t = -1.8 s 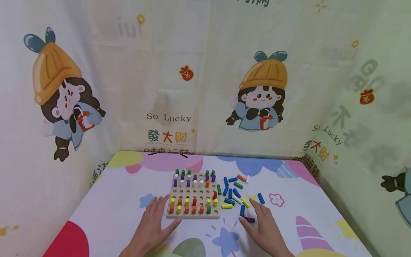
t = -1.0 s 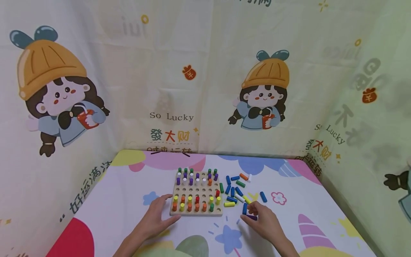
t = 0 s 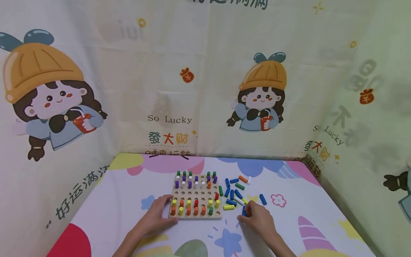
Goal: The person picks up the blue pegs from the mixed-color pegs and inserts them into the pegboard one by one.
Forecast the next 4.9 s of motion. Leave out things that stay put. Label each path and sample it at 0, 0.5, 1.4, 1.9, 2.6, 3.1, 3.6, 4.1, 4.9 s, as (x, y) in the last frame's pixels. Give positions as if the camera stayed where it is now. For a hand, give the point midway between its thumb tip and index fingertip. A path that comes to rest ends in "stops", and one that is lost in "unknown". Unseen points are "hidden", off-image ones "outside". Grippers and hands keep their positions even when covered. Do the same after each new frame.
blue wooden peg: (244, 211) (243, 209) (241, 206) (236, 201) (222, 192) (211, 190) (201, 187) (195, 189) (189, 190)
right hand: (242, 218) (244, 217) (246, 210) (238, 204) (225, 195) (215, 193) (205, 191) (198, 193) (191, 193)

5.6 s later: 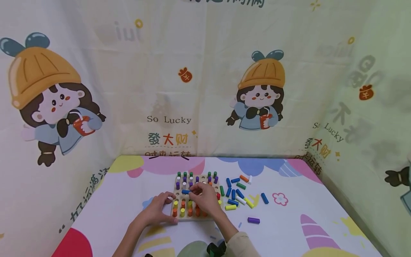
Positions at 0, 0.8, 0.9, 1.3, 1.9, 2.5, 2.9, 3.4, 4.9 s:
blue wooden peg: (186, 192) (181, 192) (180, 192) (179, 193) stops
right hand: (188, 194) (183, 194) (182, 194) (181, 194) (179, 191) (177, 190) (179, 190) (181, 193) (199, 198)

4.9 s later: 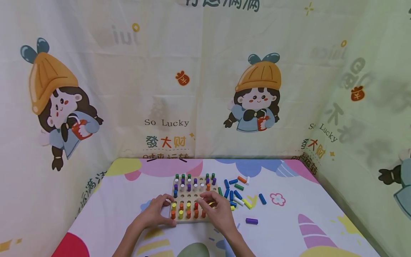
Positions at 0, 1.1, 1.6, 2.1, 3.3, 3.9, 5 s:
right hand: (198, 200) (218, 201) (222, 203) (228, 204) (235, 207) stops

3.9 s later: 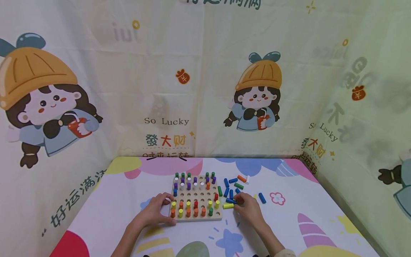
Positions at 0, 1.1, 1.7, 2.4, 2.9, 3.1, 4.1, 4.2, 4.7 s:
blue wooden peg: (231, 201) (231, 199) (230, 196) (225, 192) (219, 193) (217, 193) (205, 193) (204, 193) (200, 193)
right hand: (234, 205) (235, 205) (233, 202) (227, 198) (222, 198) (219, 199) (208, 199) (207, 199) (202, 198)

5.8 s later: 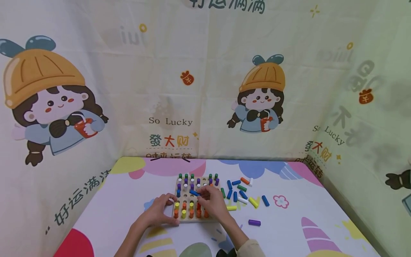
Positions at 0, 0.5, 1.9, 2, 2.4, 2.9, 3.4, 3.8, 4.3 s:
blue wooden peg: (195, 193) (191, 194) (187, 195) stops
right hand: (196, 198) (193, 198) (187, 194) (186, 194) (186, 192) (189, 195) (190, 198) (197, 200) (206, 199)

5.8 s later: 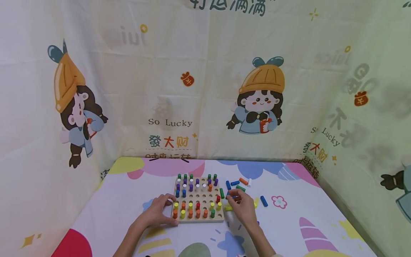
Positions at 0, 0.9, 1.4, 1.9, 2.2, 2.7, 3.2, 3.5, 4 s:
blue wooden peg: (234, 197) (234, 197) (233, 195) (233, 195) (234, 196) (233, 193) (231, 191) (230, 190) (226, 189)

